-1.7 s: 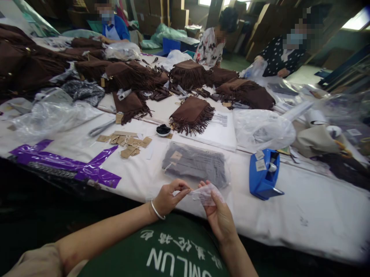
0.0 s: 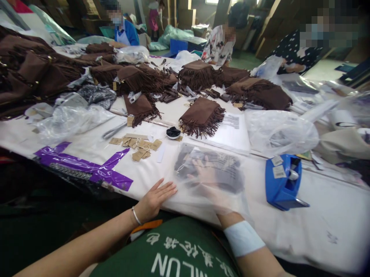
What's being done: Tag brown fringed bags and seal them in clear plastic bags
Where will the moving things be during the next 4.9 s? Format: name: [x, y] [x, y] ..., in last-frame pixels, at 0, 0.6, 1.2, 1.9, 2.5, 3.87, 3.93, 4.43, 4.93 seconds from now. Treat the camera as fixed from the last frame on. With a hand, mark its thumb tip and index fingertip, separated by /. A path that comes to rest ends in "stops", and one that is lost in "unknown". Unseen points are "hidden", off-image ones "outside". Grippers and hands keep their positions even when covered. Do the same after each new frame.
clear plastic bag with a brown fringed bag inside: [209, 171] [212, 176] [211, 176] [209, 188] stops
small white desiccant packet: [194, 163] [201, 167] [201, 167] hidden hidden hidden hidden hidden hidden
left hand: [160, 198]/[178, 191] [163, 207]/[186, 202] [169, 194]/[177, 191] [203, 181]/[201, 178] [203, 180]/[200, 180] [201, 178]/[198, 180] stops
right hand: [192, 175]/[194, 164] [226, 247]/[214, 240] [244, 233]/[235, 218] [248, 206]/[244, 212] [315, 198]/[301, 194] [227, 188]/[220, 169] [226, 186]/[218, 167] [228, 191]/[233, 193] [230, 179]/[245, 178]

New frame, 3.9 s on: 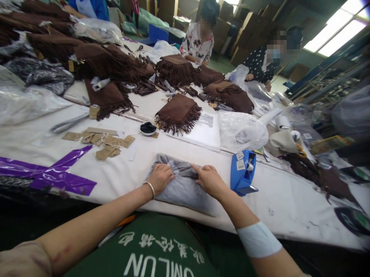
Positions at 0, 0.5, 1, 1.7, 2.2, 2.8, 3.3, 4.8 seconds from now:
clear plastic bag with a brown fringed bag inside: [182, 183] [182, 182] [183, 182] [182, 175] stops
piece of clear tape: hidden hidden hidden [197, 187] [191, 194] [184, 190] [185, 201] [163, 174]
left hand: [174, 175]/[172, 177] [174, 175]/[172, 177] [173, 176]/[172, 177] [186, 187]/[189, 183] [193, 197]/[193, 192] [180, 190]/[180, 193] [182, 204]/[181, 206] [160, 177]/[163, 171]
right hand: [197, 181]/[191, 163] [199, 185]/[203, 186] [202, 174]/[214, 172] [206, 190]/[206, 178] [198, 191]/[198, 180] [194, 201]/[185, 195] [192, 201]/[183, 199] [167, 173]/[166, 178]

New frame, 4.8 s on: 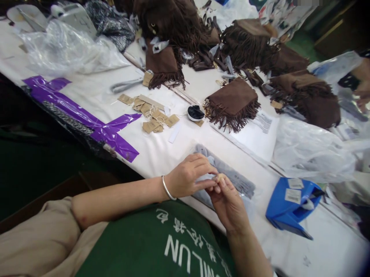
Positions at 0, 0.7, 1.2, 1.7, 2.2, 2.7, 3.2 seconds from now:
clear plastic bag with a brown fringed bag inside: [223, 177] [223, 177] [223, 177] [223, 177] [223, 177] [223, 177] [225, 185]
piece of clear tape: [217, 179] [220, 193] [215, 188] [216, 188] [217, 193] [219, 203] [206, 171]
left hand: [216, 184]/[220, 177] [222, 195]/[223, 193] [216, 190]/[215, 194] [219, 193]/[216, 198] [220, 199]/[212, 203] [215, 215]/[215, 221] [204, 180]/[200, 185]
right hand: [222, 180]/[218, 184] [223, 197]/[220, 192] [225, 202]/[222, 192] [216, 204]/[220, 185] [235, 200]/[221, 190] [221, 203]/[213, 198] [213, 174]/[211, 171]

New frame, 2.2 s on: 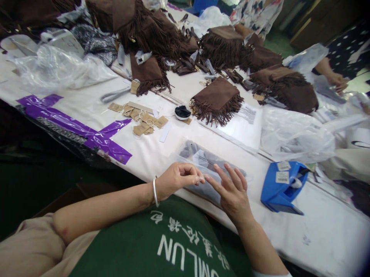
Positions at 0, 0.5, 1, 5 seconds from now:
clear plastic bag with a brown fringed bag inside: [213, 171] [213, 171] [215, 174] outside
piece of clear tape: [203, 178] [205, 186] [195, 163] hidden
left hand: [202, 180]/[196, 185] [200, 196]/[200, 201] [194, 170]/[191, 176] [213, 202]/[212, 198]
right hand: [223, 185]/[208, 177] [207, 186]/[200, 184] [200, 164]/[199, 162] unknown

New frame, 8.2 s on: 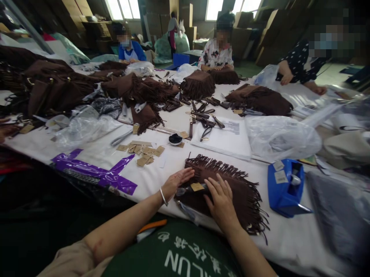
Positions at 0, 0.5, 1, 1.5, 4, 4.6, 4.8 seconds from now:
brown fringed bag with a kraft tag: [223, 194] [224, 197] [222, 197] [222, 192] [222, 186] [222, 192] [213, 188]
left hand: [184, 172]/[191, 170] [183, 183]/[185, 178] [171, 204]/[178, 197] [177, 208]/[180, 206] [232, 208]/[239, 206] [225, 217]/[237, 218] [229, 226]/[234, 225]
right hand: [208, 196]/[205, 186] [198, 231]/[193, 231] [184, 229]/[181, 226] [197, 219]/[193, 214] [266, 194]/[257, 184] unknown

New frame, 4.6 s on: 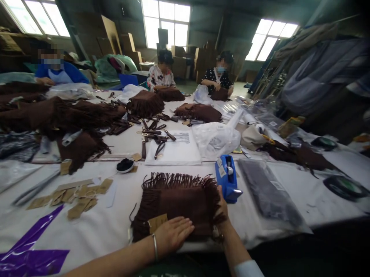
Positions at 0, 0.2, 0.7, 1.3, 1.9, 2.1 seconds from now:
brown fringed bag with a kraft tag: [178, 209] [169, 209] [170, 213] [170, 206] [171, 208] [169, 214]
left hand: [184, 236]/[195, 230] [190, 244]/[195, 240] [131, 188]/[134, 194] [161, 171]/[165, 178] [156, 229]/[167, 219] [157, 236]/[167, 229]

